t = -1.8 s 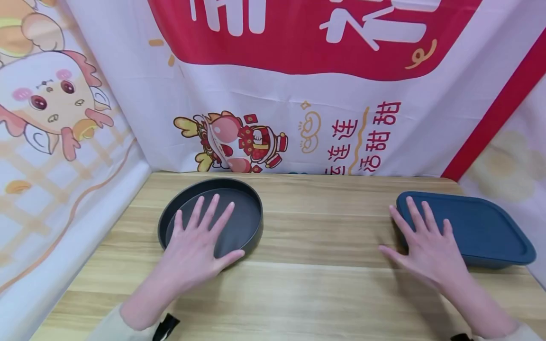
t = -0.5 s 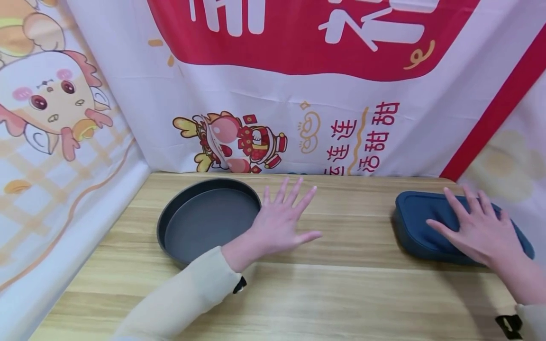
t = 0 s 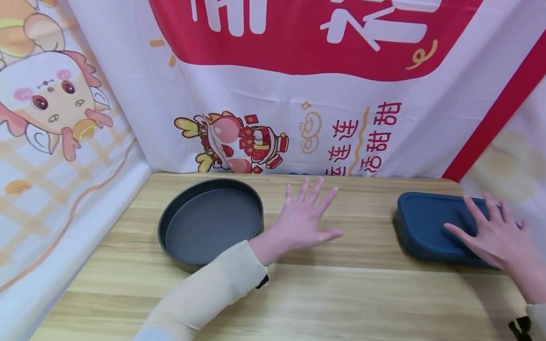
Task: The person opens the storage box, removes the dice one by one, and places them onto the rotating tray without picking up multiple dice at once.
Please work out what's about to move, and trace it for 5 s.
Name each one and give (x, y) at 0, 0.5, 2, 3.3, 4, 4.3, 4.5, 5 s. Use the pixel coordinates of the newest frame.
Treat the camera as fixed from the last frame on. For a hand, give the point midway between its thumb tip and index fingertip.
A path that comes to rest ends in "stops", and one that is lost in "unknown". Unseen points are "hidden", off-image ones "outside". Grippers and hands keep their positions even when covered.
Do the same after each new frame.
dark blue storage box: (461, 244) (461, 244) (440, 244) (396, 239) (371, 233) (360, 228) (353, 226) (341, 223)
dark blue box lid: (467, 228) (467, 228) (442, 228) (397, 224) (372, 219) (360, 215) (353, 213) (341, 210)
left hand: (335, 209) (345, 217) (369, 215) (351, 225) (327, 219) (316, 216) (310, 213) (299, 209)
right hand: (452, 210) (464, 212) (474, 217) (428, 219) (403, 213) (392, 208) (385, 206) (375, 202)

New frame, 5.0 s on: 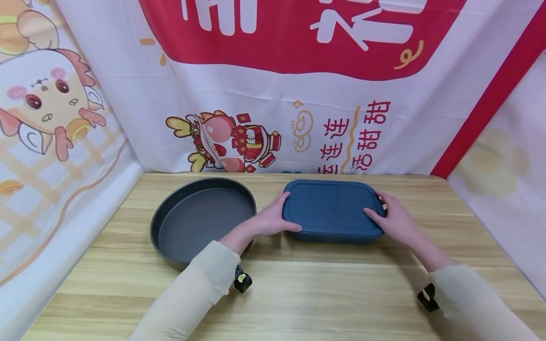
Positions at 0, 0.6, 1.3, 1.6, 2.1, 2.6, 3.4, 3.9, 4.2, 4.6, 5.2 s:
dark blue box lid: (333, 207) (326, 205) (325, 205) (325, 205) (325, 205) (326, 205) (326, 205) (325, 204) (326, 202) (326, 200) (325, 196)
left hand: (292, 207) (284, 205) (278, 214) (282, 218) (281, 218) stops
right hand: (366, 199) (358, 196) (339, 221) (337, 230) (338, 233) (338, 231) (336, 231) (339, 227) (341, 228) (342, 224) (345, 213)

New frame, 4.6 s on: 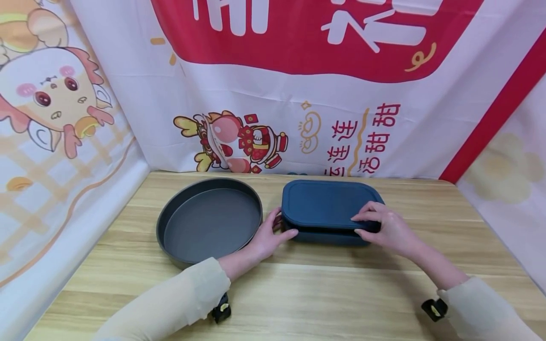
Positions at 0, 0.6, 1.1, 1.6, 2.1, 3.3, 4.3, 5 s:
dark blue box lid: (334, 203) (333, 198) (336, 192) (350, 177) (368, 173) (429, 208) (429, 237) (426, 245)
right hand: (349, 227) (353, 216) (357, 206) (374, 180) (392, 163) (461, 188) (460, 230) (450, 244)

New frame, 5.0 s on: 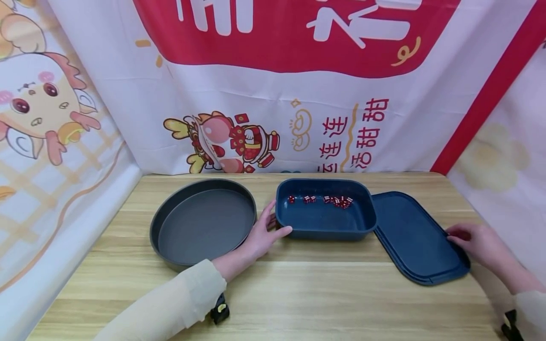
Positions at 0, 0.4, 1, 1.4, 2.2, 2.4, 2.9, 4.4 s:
right hand: (442, 235) (442, 229) (405, 208) (379, 205) (367, 208) (367, 207) (366, 208) (349, 185)

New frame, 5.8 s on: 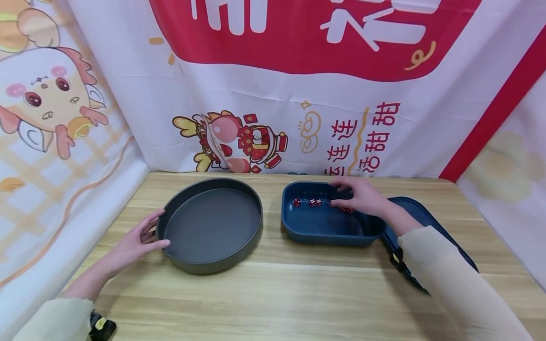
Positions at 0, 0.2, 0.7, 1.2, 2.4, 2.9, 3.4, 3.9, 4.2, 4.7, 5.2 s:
red die with white dots: (332, 204) (332, 204) (332, 204) (334, 209) (316, 202) (273, 201) (235, 217) (224, 229) stops
right hand: (326, 193) (327, 197) (327, 203) (327, 210) (310, 203) (267, 203) (230, 217) (220, 229) (219, 230) (232, 220) (255, 212)

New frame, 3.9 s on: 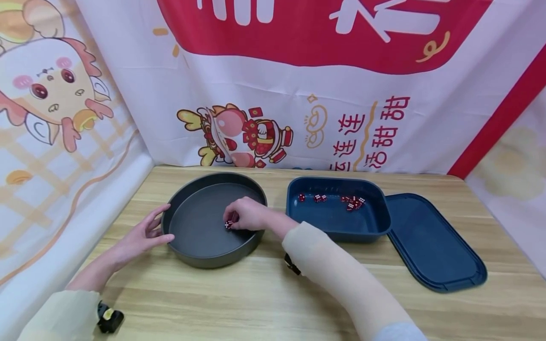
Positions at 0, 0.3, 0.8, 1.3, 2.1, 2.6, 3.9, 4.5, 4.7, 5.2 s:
red die with white dots: (301, 197) (301, 197) (301, 197) (301, 197) (301, 197) (301, 197) (305, 207) (301, 191) (291, 195) (259, 202)
right hand: (224, 225) (224, 225) (237, 215) (261, 208) (306, 199) (303, 202) (299, 206) (295, 192) (284, 196) (252, 202)

